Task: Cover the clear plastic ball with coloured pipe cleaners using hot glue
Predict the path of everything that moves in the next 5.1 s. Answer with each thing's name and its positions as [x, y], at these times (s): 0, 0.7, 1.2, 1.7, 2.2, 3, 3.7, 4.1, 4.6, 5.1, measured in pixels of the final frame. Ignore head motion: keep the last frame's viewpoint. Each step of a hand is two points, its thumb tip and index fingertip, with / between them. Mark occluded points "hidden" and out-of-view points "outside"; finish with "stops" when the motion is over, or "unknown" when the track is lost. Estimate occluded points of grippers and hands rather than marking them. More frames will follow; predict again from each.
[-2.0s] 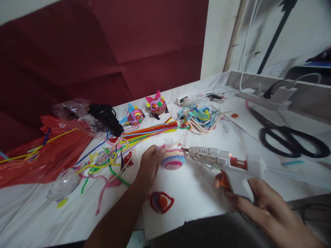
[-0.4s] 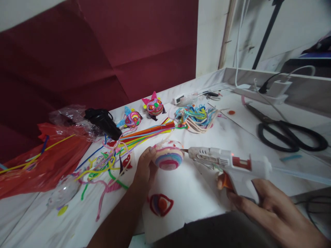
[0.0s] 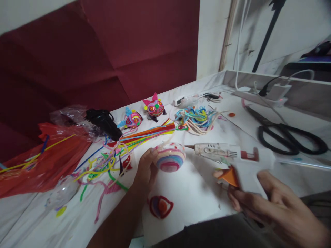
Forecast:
plastic ball wrapped in pink and blue pipe cleaners: [169, 158] [169, 160] [171, 163] [170, 162] [171, 164] [169, 165] stops
white hot glue gun: [239, 159] [224, 148] [218, 149] stops
left hand: [157, 149]/[162, 151] [160, 151]/[158, 157] [165, 154]/[159, 161] [166, 154]/[159, 162] stops
right hand: [231, 187]/[258, 197] [224, 157]/[227, 160] [205, 147]/[198, 143] [181, 151]/[182, 155] [181, 153]/[185, 150] [177, 156]/[182, 157] [178, 160]/[184, 161] [178, 161]/[183, 158] [174, 163]/[180, 154] [179, 163]/[180, 157]

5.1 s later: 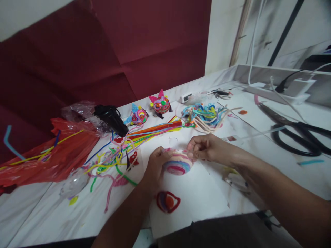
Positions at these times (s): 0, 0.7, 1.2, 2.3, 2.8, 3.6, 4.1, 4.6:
plastic ball wrapped in pink and blue pipe cleaners: [177, 163] [176, 162] [177, 162] [178, 165] [179, 166] [174, 146] [166, 148] [166, 148]
left hand: [175, 152]/[166, 156] [173, 152]/[167, 154] [167, 144]/[170, 147] [175, 155]/[169, 158] [172, 154]/[168, 157] [170, 147]/[161, 133] [175, 153]/[165, 135] [173, 154]/[165, 137]
right hand: [188, 159]/[189, 153] [184, 161]/[186, 159] [183, 158]/[188, 157] [180, 159]/[180, 157] [183, 158]/[180, 155] [184, 143]/[184, 143] [174, 149]/[175, 148] [173, 152]/[176, 151]

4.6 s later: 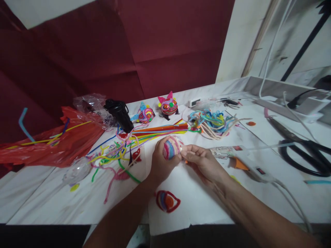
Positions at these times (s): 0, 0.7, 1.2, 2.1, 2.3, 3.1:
left hand: [178, 155]/[171, 138] [178, 154]/[170, 138] [179, 153]/[169, 137] [183, 160]/[173, 136] stops
right hand: [180, 152]/[182, 152] [180, 152]/[180, 151] [184, 147]/[179, 147] [207, 152]/[204, 133] [195, 144]/[188, 141] [252, 155]/[251, 149]

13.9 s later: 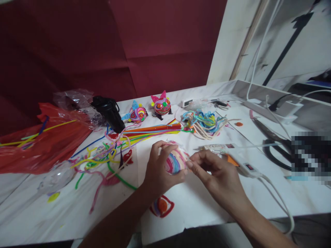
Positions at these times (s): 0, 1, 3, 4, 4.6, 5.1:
plastic ball wrapped in pink and blue pipe cleaners: [175, 161] [173, 157] [162, 148] [163, 145] [161, 146] [161, 147]
left hand: [180, 169]/[177, 147] [176, 163]/[174, 146] [169, 149]/[159, 139] unknown
right hand: [188, 162]/[190, 164] [180, 163]/[188, 160] [169, 145]/[171, 149] [169, 147]/[170, 147] [167, 148]/[167, 148] [170, 150]/[169, 149]

